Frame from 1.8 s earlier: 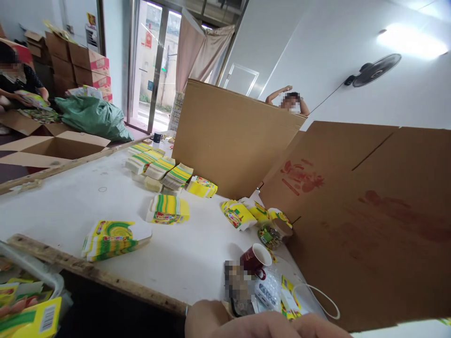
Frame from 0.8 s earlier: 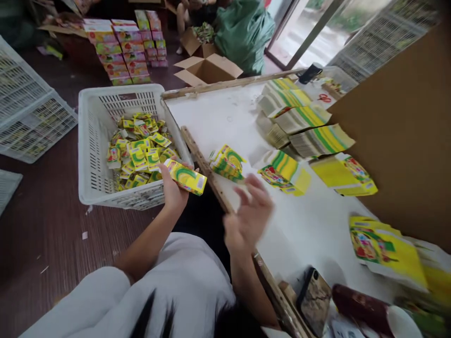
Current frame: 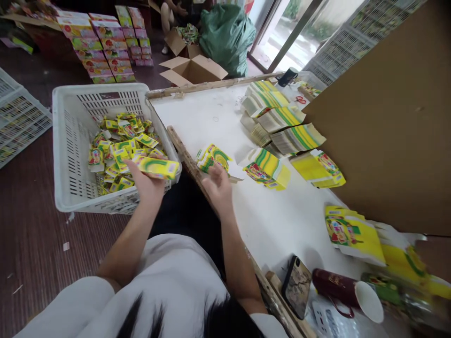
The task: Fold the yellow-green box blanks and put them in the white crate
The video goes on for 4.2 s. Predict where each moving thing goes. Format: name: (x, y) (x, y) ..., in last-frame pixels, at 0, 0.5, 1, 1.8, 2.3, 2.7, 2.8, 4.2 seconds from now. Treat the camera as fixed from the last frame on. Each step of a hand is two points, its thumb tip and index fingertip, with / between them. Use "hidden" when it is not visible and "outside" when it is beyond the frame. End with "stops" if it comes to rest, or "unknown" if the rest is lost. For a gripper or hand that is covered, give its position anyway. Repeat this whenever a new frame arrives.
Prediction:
yellow-green carton: (217, 158) (216, 160) (218, 158) (181, 178) (193, 178) (205, 176) (204, 180) (210, 185)
left hand: (123, 160)/(145, 153) (159, 162)/(169, 163) (189, 173)/(195, 175) (178, 171)/(184, 169) (184, 173)/(188, 169) (207, 191)/(198, 158) (206, 199)/(202, 162) (210, 194)/(199, 167)
right hand: (204, 178)/(214, 164) (221, 170)/(227, 164) (223, 170)/(232, 165) (185, 202)/(194, 194) (197, 191)/(197, 189) (217, 184)/(213, 181) (214, 188)/(208, 186) (222, 188)/(226, 172)

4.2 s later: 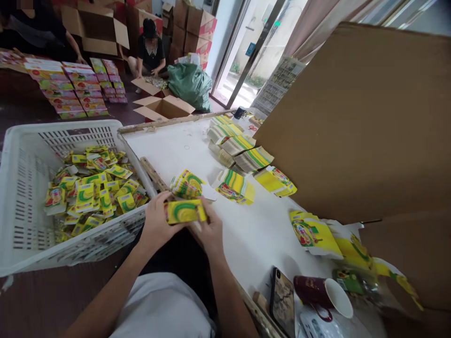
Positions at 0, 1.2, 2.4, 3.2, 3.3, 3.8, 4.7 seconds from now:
yellow-green carton: (185, 211) (126, 196) hidden hidden hidden hidden hidden
yellow-green carton: (190, 183) (190, 183) (166, 203) (181, 210) (186, 210) (186, 223) (155, 214)
left hand: (186, 220)/(173, 195) (90, 196)/(116, 185) (168, 206)/(168, 199) (180, 228)/(177, 203) (186, 231)/(180, 204) (186, 239)/(186, 215) (159, 206)/(160, 197)
right hand: (197, 213)/(199, 196) (184, 206)/(191, 191) (171, 223)/(175, 211) (188, 219)/(195, 200) (193, 214)/(201, 193) (187, 222)/(192, 197) (172, 232)/(171, 218)

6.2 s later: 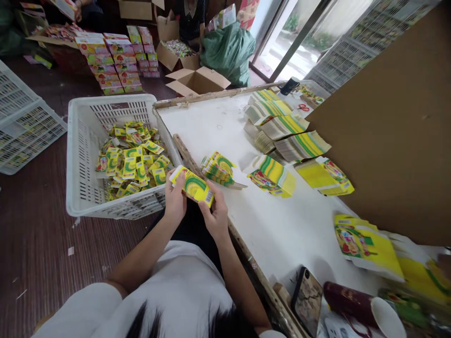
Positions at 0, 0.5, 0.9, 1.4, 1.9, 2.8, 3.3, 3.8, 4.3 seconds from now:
yellow-green carton: (221, 167) (221, 167) (221, 166) (221, 166) (188, 180) (191, 182) (214, 177) (218, 195) (215, 201)
left hand: (184, 173)/(184, 172) (194, 178)/(193, 175) (158, 170)/(163, 172) (197, 181)/(199, 181) (192, 178)/(199, 177) unknown
right hand: (199, 201)/(207, 183) (203, 197)/(213, 178) (226, 177)/(232, 170) (227, 178)/(235, 174) (192, 203)/(204, 196) (194, 204)/(199, 191) (225, 190)/(221, 186) (223, 194)/(227, 179) (217, 199)/(218, 180)

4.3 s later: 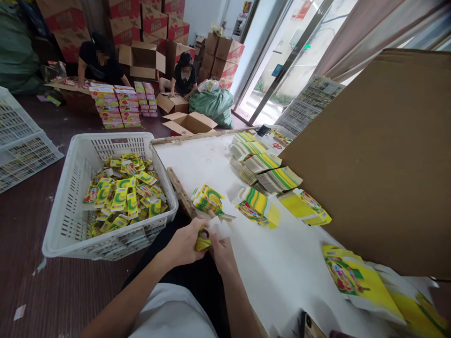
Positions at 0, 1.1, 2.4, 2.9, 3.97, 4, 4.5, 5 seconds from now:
yellow-green carton: (206, 235) (185, 222) (127, 206) (138, 208) stops
yellow-green carton: (211, 198) (211, 198) (211, 198) (211, 196) (191, 207) (193, 208) (209, 210) (212, 221)
left hand: (203, 249)/(207, 226) (177, 209)/(176, 207) (118, 197)/(136, 198) (162, 204)/(164, 201) (179, 206)/(187, 203) (182, 206)/(187, 203) (199, 222)/(190, 194) (209, 239)/(201, 212)
right hand: (209, 232)/(209, 212) (191, 239)/(188, 227) (220, 214)/(223, 207) (220, 209)/(224, 201) (187, 230)/(194, 216) (190, 229)/(195, 215) (208, 218)/(206, 214) (217, 222)/(222, 204)

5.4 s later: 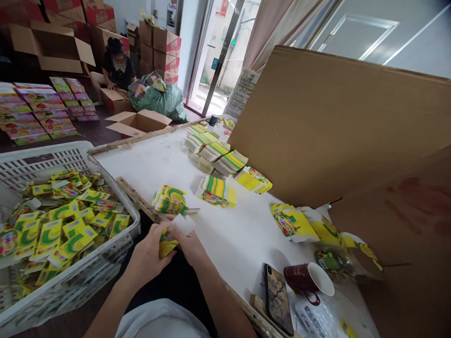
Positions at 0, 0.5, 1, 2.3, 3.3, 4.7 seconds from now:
yellow-green carton: (171, 237) (165, 235) (163, 237) (75, 245) stops
yellow-green carton: (173, 198) (173, 198) (173, 198) (172, 200) (131, 229) (152, 243)
left hand: (173, 249)/(170, 225) (169, 244)/(160, 221) (165, 246)/(159, 226) (138, 231)/(132, 219) (127, 225)/(136, 220) (162, 249)/(160, 225)
right hand: (170, 228)/(167, 217) (171, 238)/(165, 218) (166, 245)/(163, 236) (184, 207)/(185, 198) (139, 258)/(142, 235) (159, 247)/(152, 227)

